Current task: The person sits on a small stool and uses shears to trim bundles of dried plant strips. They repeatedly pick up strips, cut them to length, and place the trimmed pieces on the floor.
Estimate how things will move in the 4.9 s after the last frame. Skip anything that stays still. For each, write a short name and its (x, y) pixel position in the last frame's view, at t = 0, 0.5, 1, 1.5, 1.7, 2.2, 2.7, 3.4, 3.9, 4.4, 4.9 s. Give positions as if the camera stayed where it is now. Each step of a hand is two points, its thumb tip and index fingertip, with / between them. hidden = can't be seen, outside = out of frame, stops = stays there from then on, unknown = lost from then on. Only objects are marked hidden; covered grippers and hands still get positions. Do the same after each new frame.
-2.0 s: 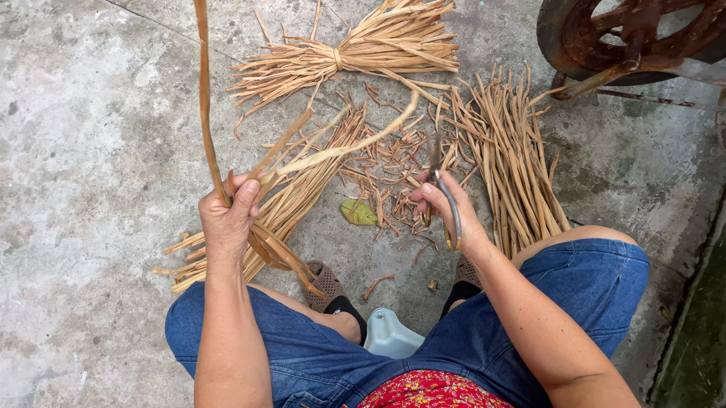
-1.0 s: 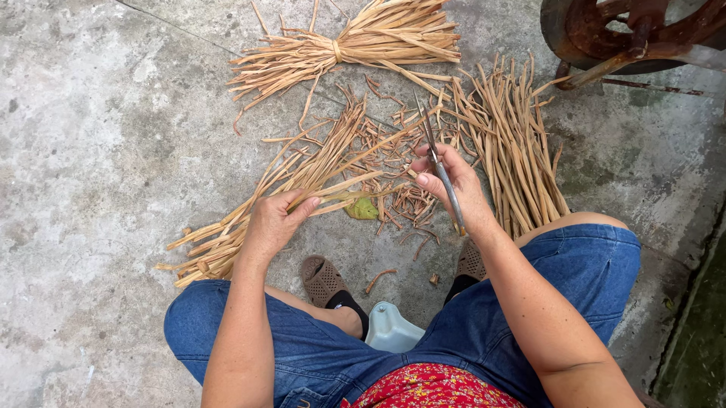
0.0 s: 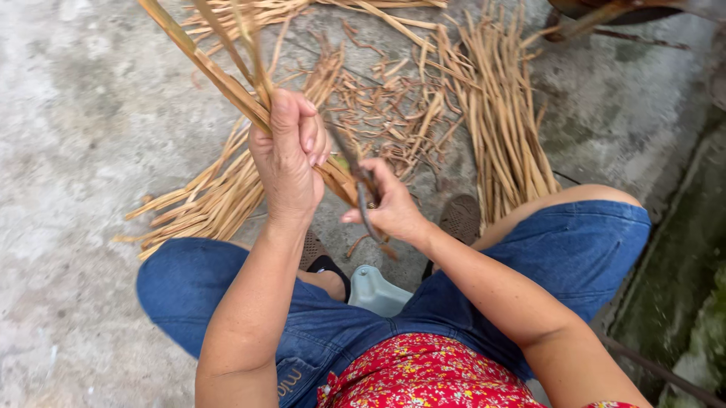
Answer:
metal shears: (356, 176) (543, 91) (527, 162) (555, 126) (550, 76) (536, 101) (496, 102) (479, 101) (467, 103) (389, 166) (383, 190)
handful of dried plant strips: (267, 119) (524, 86) (511, 126) hidden hidden hidden hidden hidden hidden hidden hidden
handful of dried plant strips: hidden hidden hidden hidden (244, 183) (232, 171) (241, 163) (229, 151) (261, 150) (300, 153) (314, 148)
left hand: (281, 101)/(311, 123) (301, 87)/(293, 69) (245, 182)/(216, 171) (255, 194)/(241, 181) (251, 186)/(237, 176) (245, 186)/(218, 166) (256, 187)/(232, 169) (242, 142)/(240, 133) (289, 162)/(284, 161) (304, 137)/(313, 146) (290, 98)/(298, 111)
right hand: (342, 218)/(351, 169) (517, 113)/(534, 102) (509, 168)/(540, 164) (533, 128)/(553, 130) (525, 96)/(541, 88) (514, 119)/(521, 102) (480, 121)/(485, 109) (462, 119)/(468, 107) (453, 121)/(458, 109) (380, 197)/(385, 161) (381, 213)/(382, 202)

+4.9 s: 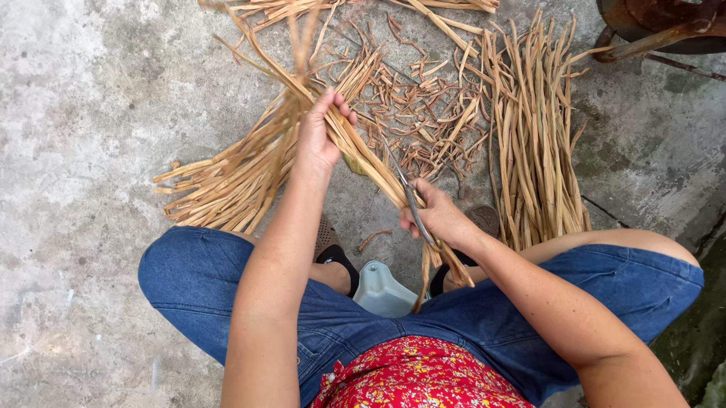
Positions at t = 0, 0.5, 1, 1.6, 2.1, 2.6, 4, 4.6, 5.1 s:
metal shears: (407, 190) (455, 214) (502, 190) (531, 172) (566, 156) (687, 143) (504, 116) (410, 143) (407, 164)
handful of dried plant strips: (346, 138) (354, 159) (378, 146) (404, 141) (399, 128) (400, 139) (316, 79) (311, 68) (269, 67)
left hand: (331, 86)/(336, 100) (306, 93)/(304, 90) (263, 103)/(273, 95) (272, 113)/(283, 114) (262, 109)/(268, 110) (201, 145)/(208, 144) (321, 42)/(321, 26) (312, 19)/(305, 10) (234, 14)/(253, 26)
right hand: (402, 213)/(405, 201) (446, 227)/(444, 219) (490, 211)/(488, 207) (518, 197)/(519, 192) (535, 178)/(538, 171) (640, 158)/(641, 153) (476, 125)/(474, 117) (389, 167)/(409, 148) (393, 181)/(405, 174)

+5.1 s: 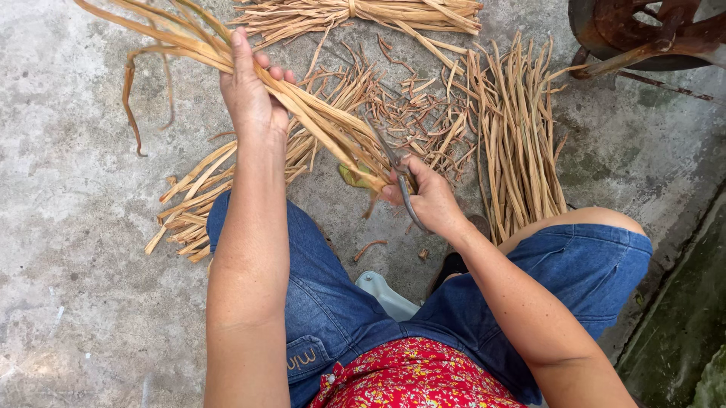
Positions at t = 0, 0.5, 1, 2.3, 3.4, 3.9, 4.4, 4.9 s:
metal shears: (398, 172) (395, 172) (515, 165) (395, 174) (385, 197) (425, 183) (463, 104) (447, 116)
handful of dried plant strips: (267, 82) (242, 101) (158, 119) (335, 92) (323, 95) (293, 68) (364, 76) (382, 99)
left hand: (234, 33)/(251, 44) (180, 50)/(182, 58) (86, 85)/(94, 93) (350, 82)/(351, 66) (328, 61)/(331, 40) (297, 60)/(327, 60) (353, 98)/(384, 104) (381, 120)/(379, 116)
right hand: (385, 188)/(396, 181) (377, 192)/(379, 176) (490, 166)/(496, 162) (371, 196)/(388, 159) (365, 215)/(373, 196) (412, 211)/(422, 181) (441, 144)/(461, 84) (428, 143)/(440, 103)

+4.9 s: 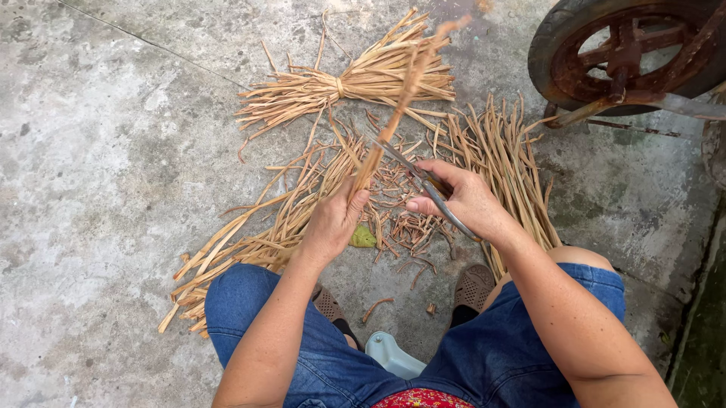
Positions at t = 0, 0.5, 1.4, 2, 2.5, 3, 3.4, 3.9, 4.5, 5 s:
metal shears: (422, 181) (447, 179) (503, 133) (442, 172) (461, 164) (452, 148) (393, 211) (397, 191) (374, 269) (545, 175)
handful of dried plant strips: (365, 172) (360, 172) (343, 184) (339, 185) (292, 184) (292, 192) (267, 193) (276, 196) (306, 197) (528, 163)
left hand: (365, 191)/(366, 185) (350, 192)/(366, 191) (331, 205)/(352, 217) (330, 203)/(351, 218) (287, 189)/(317, 198) (289, 202)/(318, 218) (258, 206)/(299, 211) (271, 193)/(311, 196) (291, 184)/(303, 156) (443, 181)/(437, 142)
right hand: (408, 207)/(416, 170) (425, 193)/(428, 172) (479, 145)/(478, 138) (424, 196)/(432, 168) (445, 177)/(441, 167) (440, 163)/(435, 162) (389, 221)/(381, 217) (387, 205)/(383, 204) (349, 282)/(357, 258) (523, 192)/(543, 188)

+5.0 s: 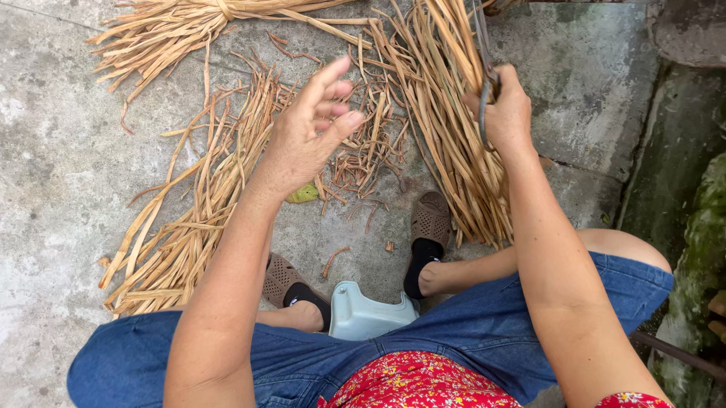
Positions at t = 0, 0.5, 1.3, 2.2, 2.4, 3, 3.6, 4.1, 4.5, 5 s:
metal shears: (488, 75) (479, 139) (489, 98) (440, 131) (437, 131) (408, 128) (309, 197) (307, 205) (307, 212) (315, 191)
handful of dried plant strips: (467, 62) (460, 109) hidden hidden hidden hidden hidden hidden hidden hidden
handful of dried plant strips: hidden hidden hidden hidden hidden (202, 212) (183, 198) (212, 176) (197, 179) (201, 175)
left hand: (362, 116)/(344, 61) (175, 205)/(155, 206) (208, 256)/(175, 246) (214, 247)/(196, 215) (219, 243)/(187, 237) (210, 221)/(200, 221) (185, 179)/(185, 176) (232, 159)/(225, 157) (213, 160)/(193, 154) (205, 158)/(193, 144)
right hand: (466, 101)/(487, 91) (465, 149)/(490, 131) (469, 98)/(483, 94) (424, 140)/(431, 134) (421, 140)/(428, 133) (393, 137)/(397, 131) (298, 229)/(302, 199) (297, 231)/(300, 206) (296, 228)/(303, 209) (304, 221)/(313, 202)

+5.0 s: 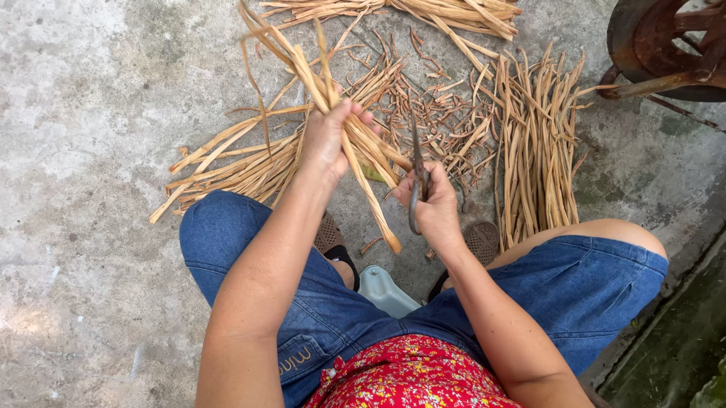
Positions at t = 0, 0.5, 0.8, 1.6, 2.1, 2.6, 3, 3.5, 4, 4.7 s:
metal shears: (419, 170) (446, 169) (378, 195) (421, 198) (445, 165) (442, 153) (439, 156) (455, 144) (476, 142) (484, 141)
handful of dried plant strips: (337, 113) (336, 109) (346, 113) (279, 94) (344, 86) (376, 107) (373, 103) (374, 117) (373, 117) (381, 145)
left hand: (349, 101)/(341, 87) (343, 97)/(339, 79) (360, 95)/(363, 89) (277, 47)/(301, 40) (362, 84)/(374, 77) (399, 122)/(406, 114) (387, 106)/(401, 112) (389, 132)/(397, 141) (385, 134)/(393, 141) (386, 158)/(390, 163)
right hand: (395, 191)/(412, 178) (410, 192)/(437, 156) (360, 218)/(371, 193) (413, 229)/(426, 194) (426, 190)/(432, 143) (421, 171)/(423, 142) (420, 177)/(421, 150) (440, 168)/(440, 146) (455, 157)/(455, 148) (463, 155)/(466, 142)

